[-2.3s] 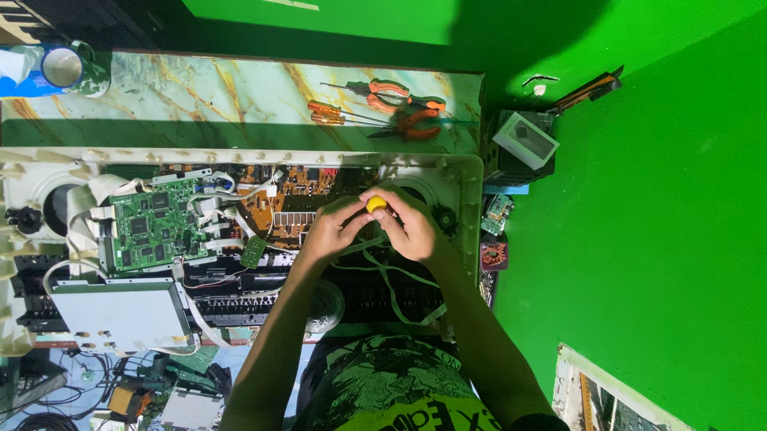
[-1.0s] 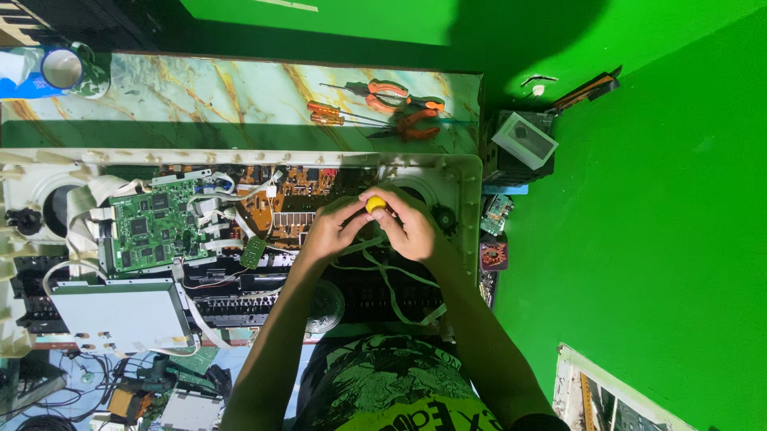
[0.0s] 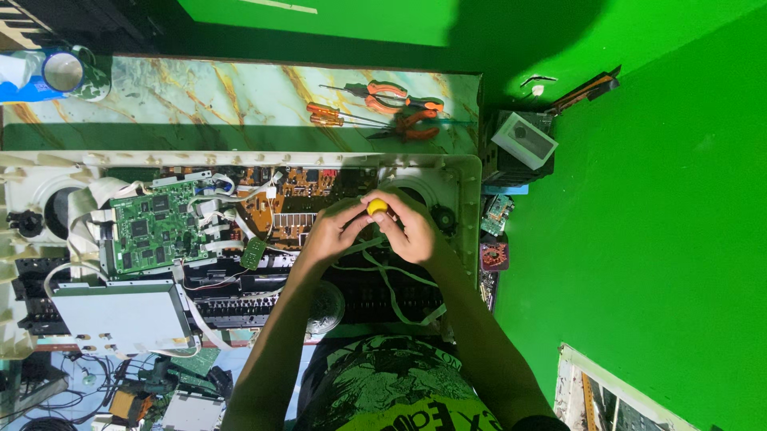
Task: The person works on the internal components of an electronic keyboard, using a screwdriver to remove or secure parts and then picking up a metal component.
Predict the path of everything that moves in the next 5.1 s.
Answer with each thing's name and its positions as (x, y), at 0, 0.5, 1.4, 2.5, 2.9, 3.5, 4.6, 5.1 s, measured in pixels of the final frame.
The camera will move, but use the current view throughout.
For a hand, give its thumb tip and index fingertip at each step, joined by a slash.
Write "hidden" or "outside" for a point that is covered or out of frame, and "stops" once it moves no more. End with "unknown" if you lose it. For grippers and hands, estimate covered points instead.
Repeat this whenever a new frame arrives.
red screwdriver with yellow cap: (376, 207) (377, 207) (376, 213) (373, 224) (376, 224) (375, 219) stops
left hand: (370, 220)/(370, 202) (370, 219)/(369, 201) (376, 227)/(375, 205) (372, 236)/(368, 206) (371, 226)/(370, 208) stops
right hand: (375, 217)/(367, 198) (375, 217)/(368, 197) (378, 222)/(367, 205) (381, 228)/(365, 217) (383, 229)/(366, 214) (377, 228)/(361, 210) (371, 226)/(360, 209) (360, 227)/(353, 206)

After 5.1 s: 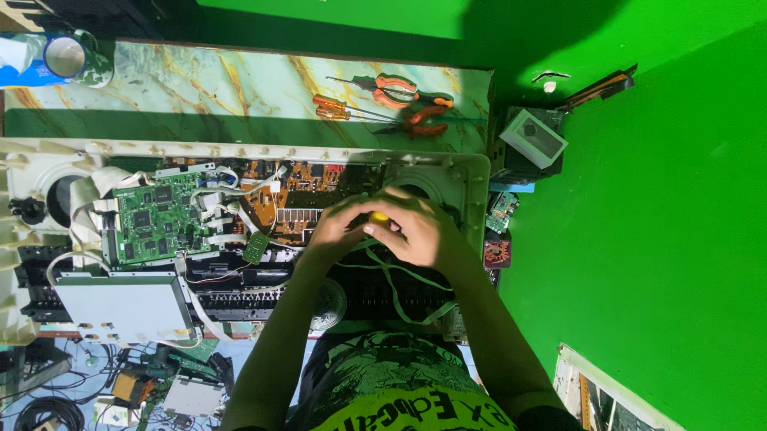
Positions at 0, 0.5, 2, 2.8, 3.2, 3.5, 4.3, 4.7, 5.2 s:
red screwdriver with yellow cap: (379, 218) (375, 219) hidden hidden hidden hidden (385, 273) (393, 301) (392, 304)
left hand: (373, 230)/(377, 204) (375, 232)/(373, 207) (386, 232)/(387, 213) (380, 232)/(383, 217) (378, 232)/(380, 217) (371, 233)/(376, 218) (379, 271)/(372, 253) (386, 312)/(387, 293) (390, 330)/(389, 304)
right hand: (365, 230)/(358, 207) (371, 232)/(365, 213) (415, 245)/(391, 213) (398, 238)/(375, 214) (395, 239)/(384, 210) (373, 239)/(400, 249) (390, 293)/(393, 268) (398, 333)/(402, 312) (407, 316)/(409, 302)

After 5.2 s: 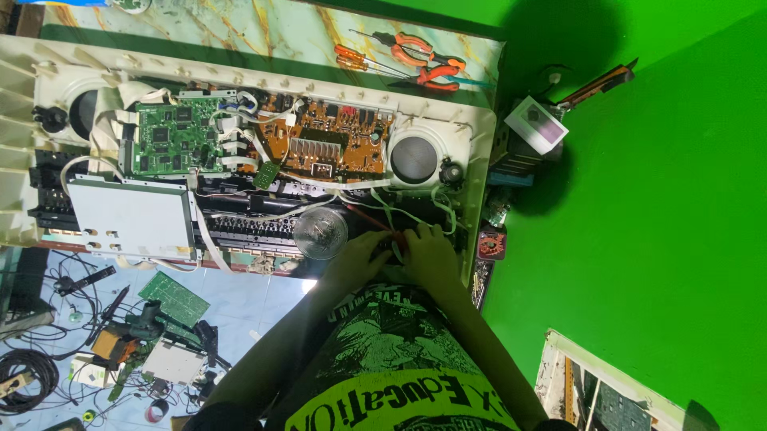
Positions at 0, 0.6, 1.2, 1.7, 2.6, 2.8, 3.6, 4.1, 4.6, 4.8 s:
red screwdriver with yellow cap: (393, 235) (389, 234) (381, 233) (386, 222) (385, 228) (385, 229) (349, 217) (343, 211) stops
left hand: (389, 255)/(390, 233) (387, 260)/(389, 238) (386, 256)/(389, 235) (384, 254)/(387, 234) (381, 249)/(381, 235) (375, 246)/(375, 234) (322, 236)/(323, 224) (313, 235)/(313, 225) (305, 235)/(304, 222) (302, 234)/(301, 223)
right hand: (406, 249)/(409, 236) (395, 244)/(399, 230) (391, 243)/(390, 226) (398, 232)/(402, 227) (395, 232)/(392, 224) (394, 234)/(391, 224) (347, 225)/(348, 215) (344, 220)/(342, 212) stops

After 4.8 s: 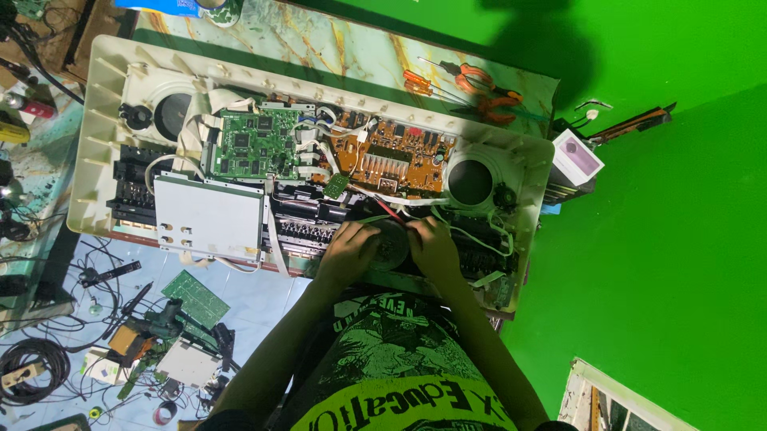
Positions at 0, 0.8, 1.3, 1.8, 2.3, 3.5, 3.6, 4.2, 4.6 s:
red screwdriver with yellow cap: (403, 221) (422, 242) stops
left hand: (376, 243)/(376, 232) (348, 253)/(348, 235) (336, 295)/(334, 270) (275, 331)/(264, 307) (195, 301)/(183, 278) (170, 223)/(153, 197) (171, 221)/(156, 195) (167, 209)/(153, 178) (168, 206)/(157, 179)
right hand: (409, 232)/(409, 225) (370, 247)/(374, 234) (354, 295)/(355, 276) (313, 328)/(311, 307) (226, 298)/(222, 275) (227, 238)/(237, 206) (231, 233)/(242, 206) (229, 218)/(252, 193) (220, 222)/(252, 191)

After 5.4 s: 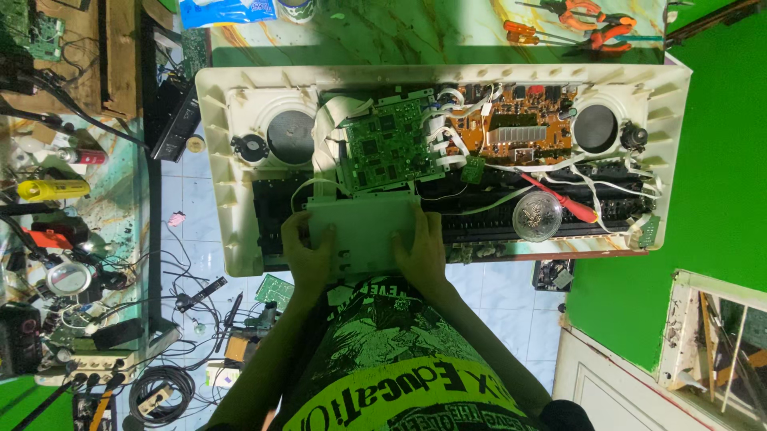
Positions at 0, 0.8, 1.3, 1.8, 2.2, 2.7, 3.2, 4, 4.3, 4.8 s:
silver metal plate: (363, 235) (368, 221) (369, 210) (390, 208) (416, 184) (404, 161) (396, 155) (403, 134) stops
left hand: (330, 228)/(309, 213) (323, 210)/(305, 198) (313, 197)/(301, 190) (336, 203)/(326, 177) (357, 199)/(353, 177) (344, 174)/(335, 151) (338, 155)/(333, 144) (340, 128)/(338, 114) (336, 117)/(331, 100) (339, 111)/(338, 93)
right hand: (396, 234)/(414, 202) (402, 223)/(423, 191) (403, 212)/(427, 186) (431, 214)/(453, 194) (465, 187)/(486, 162) (452, 154)/(474, 126) (446, 153)/(463, 126) (442, 115)/(459, 99) (438, 116)/(455, 95) (437, 120)/(455, 102)

